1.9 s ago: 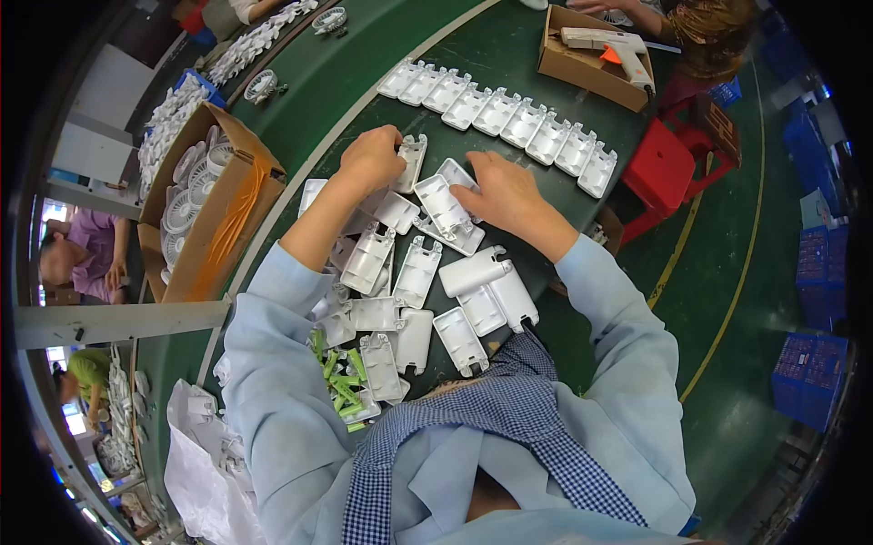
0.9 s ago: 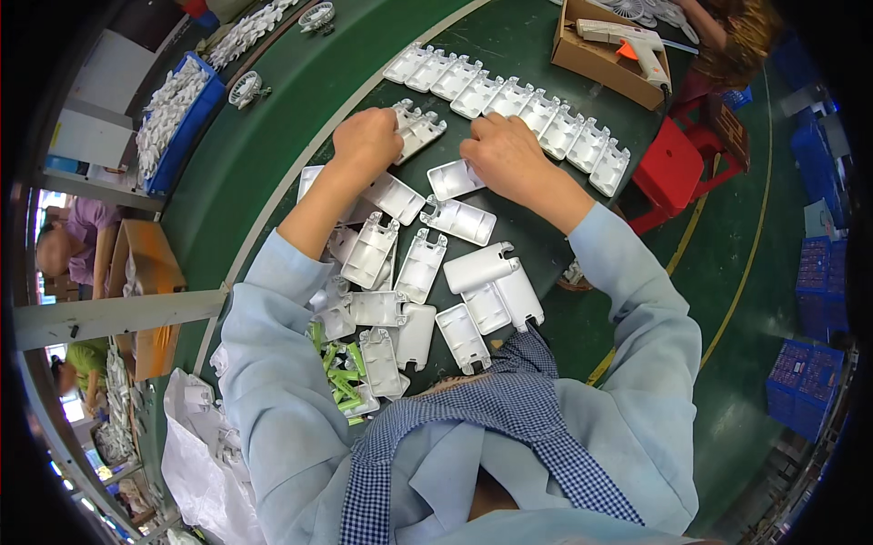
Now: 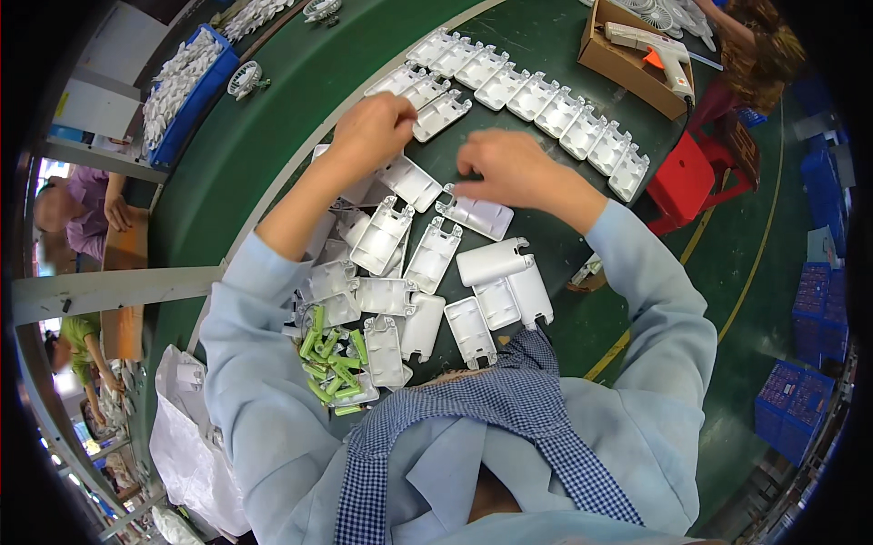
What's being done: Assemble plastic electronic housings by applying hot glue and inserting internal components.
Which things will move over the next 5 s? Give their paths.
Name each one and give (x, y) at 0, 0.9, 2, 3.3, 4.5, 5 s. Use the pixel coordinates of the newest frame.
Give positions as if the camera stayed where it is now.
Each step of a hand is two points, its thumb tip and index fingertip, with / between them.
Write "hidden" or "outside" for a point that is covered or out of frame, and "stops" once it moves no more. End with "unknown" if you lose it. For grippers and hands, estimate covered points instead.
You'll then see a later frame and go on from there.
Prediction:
white plastic housing shell: (476, 214) (495, 166) (508, 134) (485, 149) stops
bunch of green batteries: hidden hidden (328, 326) (345, 277) hidden hidden
left hand: (402, 128)/(407, 121) (392, 135)/(408, 126) (344, 360)/(343, 326) (351, 275)/(349, 273) (402, 177)/(411, 168) (271, 279)/(272, 273)
right hand: (467, 185)/(476, 173) (511, 158)/(515, 144) (533, 133)/(531, 129) (515, 152)/(508, 147) (678, 75)/(692, 77) (681, 58)/(693, 63)

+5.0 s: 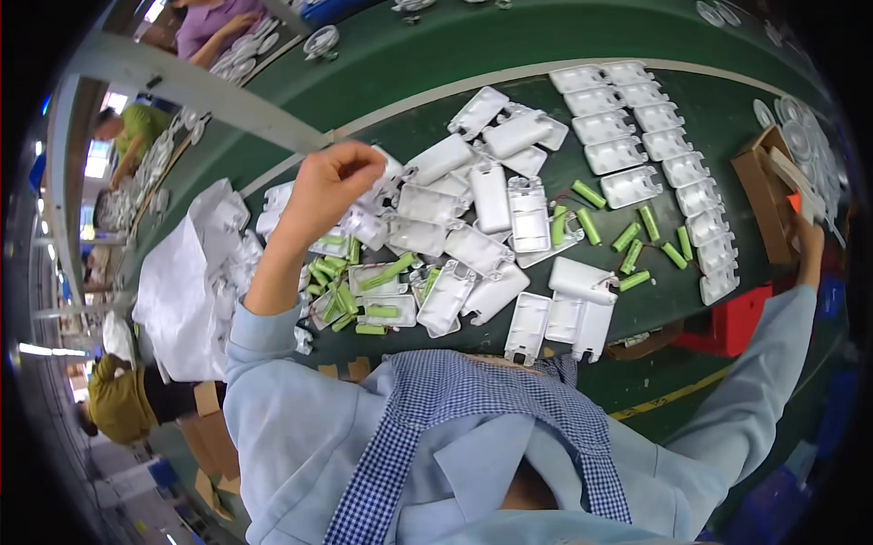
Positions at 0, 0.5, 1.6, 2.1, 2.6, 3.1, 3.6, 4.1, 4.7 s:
white hot glue gun: (802, 191) (822, 301) (828, 288) (810, 269) (807, 190) (697, 81) (684, 83) stops
green wired battery: hidden (400, 265) (509, 175) (483, 130) (501, 111) (512, 99) (520, 92) stops
left hand: (381, 171)/(384, 166) (391, 285)/(392, 260) (491, 195)/(501, 188) (483, 138)/(488, 125) (517, 84)/(514, 78) (523, 88)/(523, 82) (524, 86)/(520, 83) (525, 84)/(522, 84) (527, 79)/(522, 79)
right hand: (801, 216)/(807, 228) (835, 278)/(831, 268) (796, 312)/(800, 267) (785, 299)/(788, 253) (783, 233)/(775, 194) (692, 122)/(689, 120) (678, 122)/(676, 124) (674, 123)/(674, 124) (677, 126)/(679, 129)

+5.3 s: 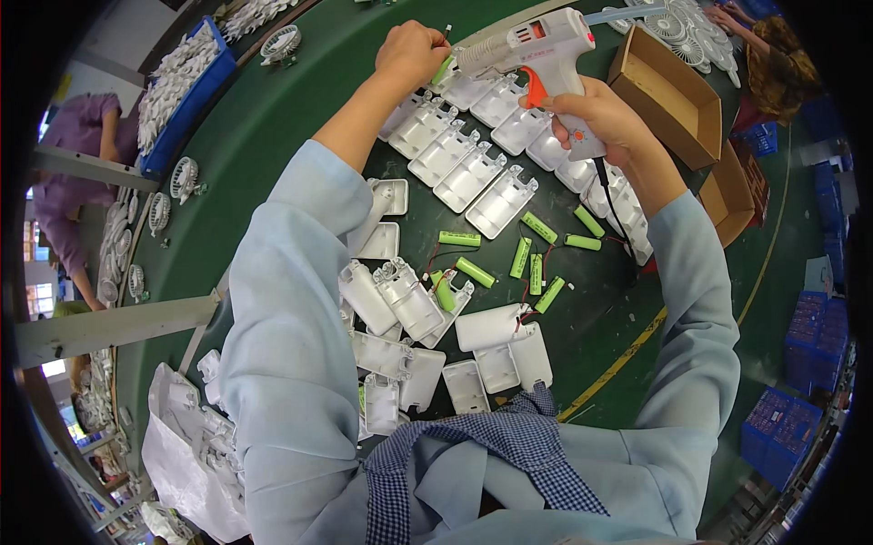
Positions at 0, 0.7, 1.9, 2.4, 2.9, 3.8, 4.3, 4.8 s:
white hot glue gun: (543, 52) (543, 51) (530, 47) (554, 65) (551, 73) (569, 81) (577, 76) (561, 70)
green wired battery: (460, 238) (460, 238) (464, 235) (340, 152) (388, 121) (472, 79) (468, 90) (468, 90)
left hand: (444, 49)/(443, 47) (432, 46)/(427, 41) (450, 244)/(450, 235) (342, 150)/(340, 144) (353, 154)/(353, 149) (472, 71)/(473, 66) (502, 204)/(514, 199) (523, 233)/(533, 227)
right hand: (543, 100)/(533, 100) (539, 99)/(529, 102) (531, 101)/(528, 101) (559, 113)/(549, 112) (554, 129)/(553, 129) (569, 131)/(559, 130) (571, 124)/(560, 127) (553, 114)/(544, 119)

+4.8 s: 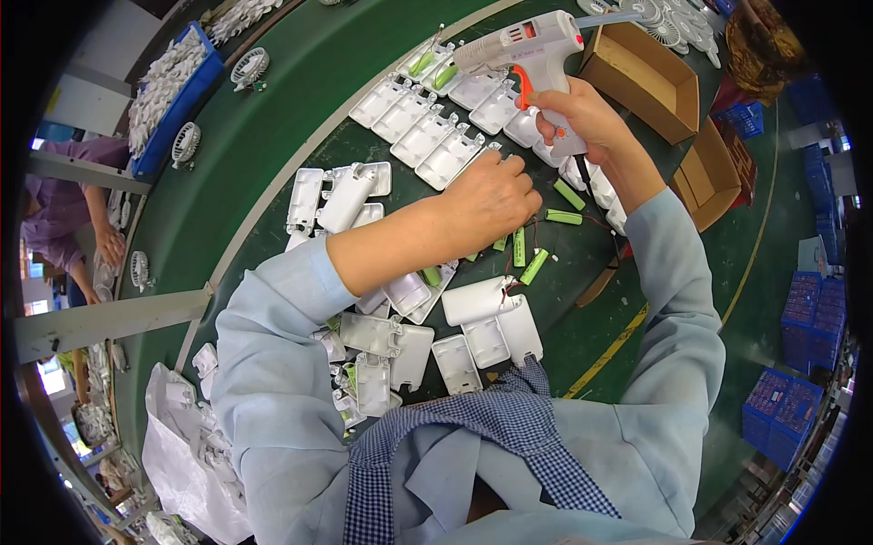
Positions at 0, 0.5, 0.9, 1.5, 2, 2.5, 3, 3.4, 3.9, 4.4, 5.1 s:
white hot glue gun: (535, 52) (542, 57) (569, 73) (566, 79) (576, 84) (573, 76) (576, 81) (605, 95) (594, 107) (597, 107) (604, 111)
green wired battery: (526, 202) (533, 202) (452, 149) (461, 79) (478, 89) stops
green wired battery: (459, 248) (459, 248) (459, 248) (459, 248) (459, 248) (459, 248) (468, 256) (468, 243) (468, 225) (460, 231) (484, 114)
left hand: (506, 210)/(515, 204) (511, 210)/(521, 203) (458, 126)/(462, 130) (468, 56)/(464, 50) (481, 72)/(477, 65) (468, 226)/(470, 220) (451, 258)/(456, 251) (459, 257)/(460, 248) (458, 236)/(465, 217) (451, 239)/(455, 231) (488, 88)/(482, 83)
right hand: (529, 94)/(521, 100) (538, 103)/(533, 106) (570, 125)/(560, 123) (566, 130)/(561, 132) (571, 138)/(564, 132) (567, 119)/(559, 123) (570, 125)/(568, 132) (602, 142)/(591, 142) (593, 161)/(588, 162) (595, 160)/(585, 152) (599, 164)/(590, 157)

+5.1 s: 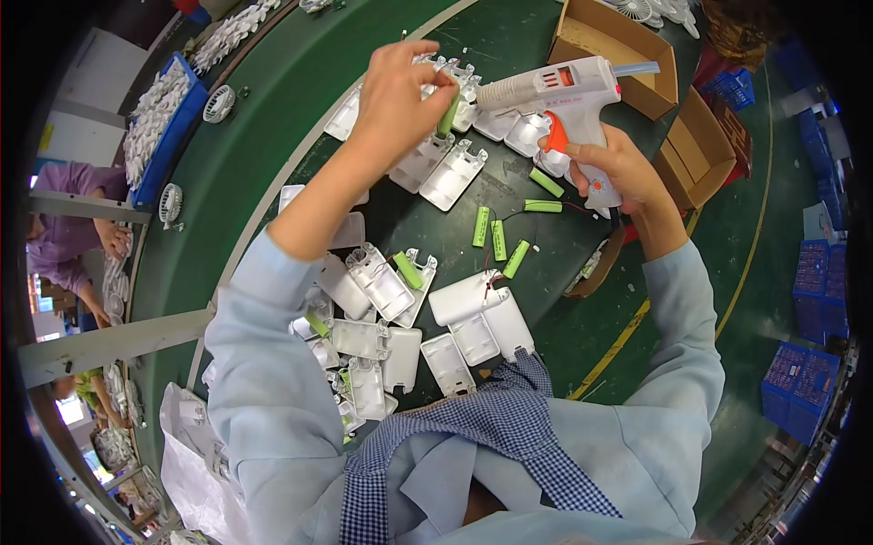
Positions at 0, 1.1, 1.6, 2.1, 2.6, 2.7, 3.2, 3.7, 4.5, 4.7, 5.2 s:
white hot glue gun: (567, 94) (568, 92) (560, 88) (569, 95) (594, 115) (593, 117) (598, 116) (607, 122) (595, 110) (602, 114) (612, 115)
green wired battery: (482, 226) (482, 226) (482, 229) (483, 232) (480, 234) (479, 234) (498, 117) stops
left hand: (448, 88)/(443, 85) (463, 236)/(475, 229) (464, 246)/(472, 237) (473, 244)/(476, 237) (474, 244)/(478, 237) (471, 244)/(474, 237) (497, 95)/(491, 96) (501, 100)/(496, 97) (501, 196)/(507, 189) (508, 199)/(512, 194) (526, 196)/(530, 191)
right hand: (569, 148)/(561, 142) (568, 146)/(558, 138) (559, 138)/(551, 137) (567, 150)/(564, 153) (597, 174)/(588, 167) (595, 175)/(588, 170) (596, 175)/(587, 167) (603, 181)/(593, 170) (588, 165)/(580, 161) (595, 170)/(589, 169) (604, 171)/(593, 159)

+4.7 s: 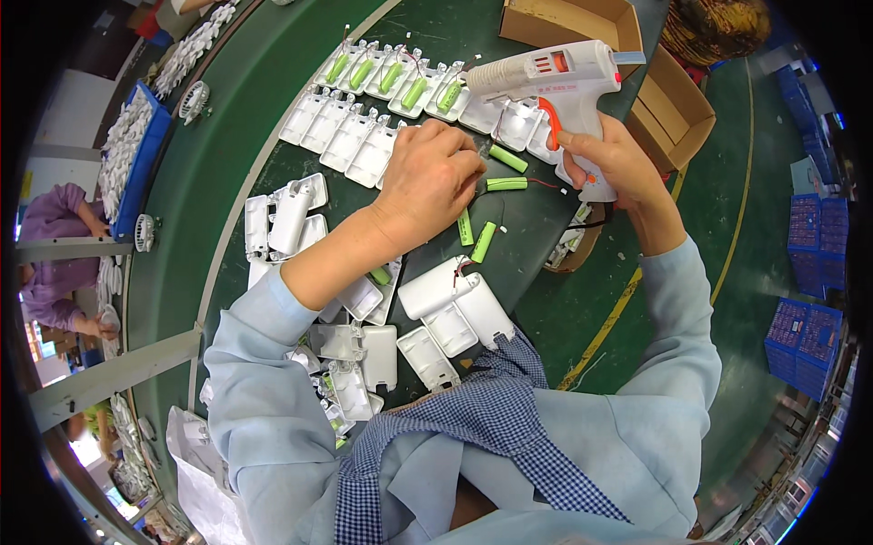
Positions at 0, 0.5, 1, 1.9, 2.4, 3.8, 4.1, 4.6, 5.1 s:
white hot glue gun: (561, 79) (572, 78) (586, 94) (592, 103) (597, 109) (597, 107) (608, 111) (626, 140) (628, 140)
green wired battery: (509, 159) (512, 161) hidden hidden (484, 103) (487, 104) (487, 104) hidden hidden
green wired battery: (507, 184) (507, 184) (507, 184) (507, 184) (507, 184) (522, 196) (504, 152) (492, 138) (515, 125)
left hand: (471, 179)/(475, 174) (492, 174)/(496, 168) (496, 188)/(490, 177) (460, 163)/(458, 159) (480, 78)/(475, 79) (513, 202)/(517, 185) (501, 154)/(510, 140) (495, 112)/(495, 107) (519, 99)/(516, 95)
right hand: (559, 138)/(554, 138) (569, 138)/(558, 127) (588, 156)/(575, 146) (593, 165)/(580, 153) (596, 169)/(582, 158) (593, 164)/(585, 157) (605, 170)/(593, 155) (619, 200)/(612, 191) (622, 200)/(611, 180)

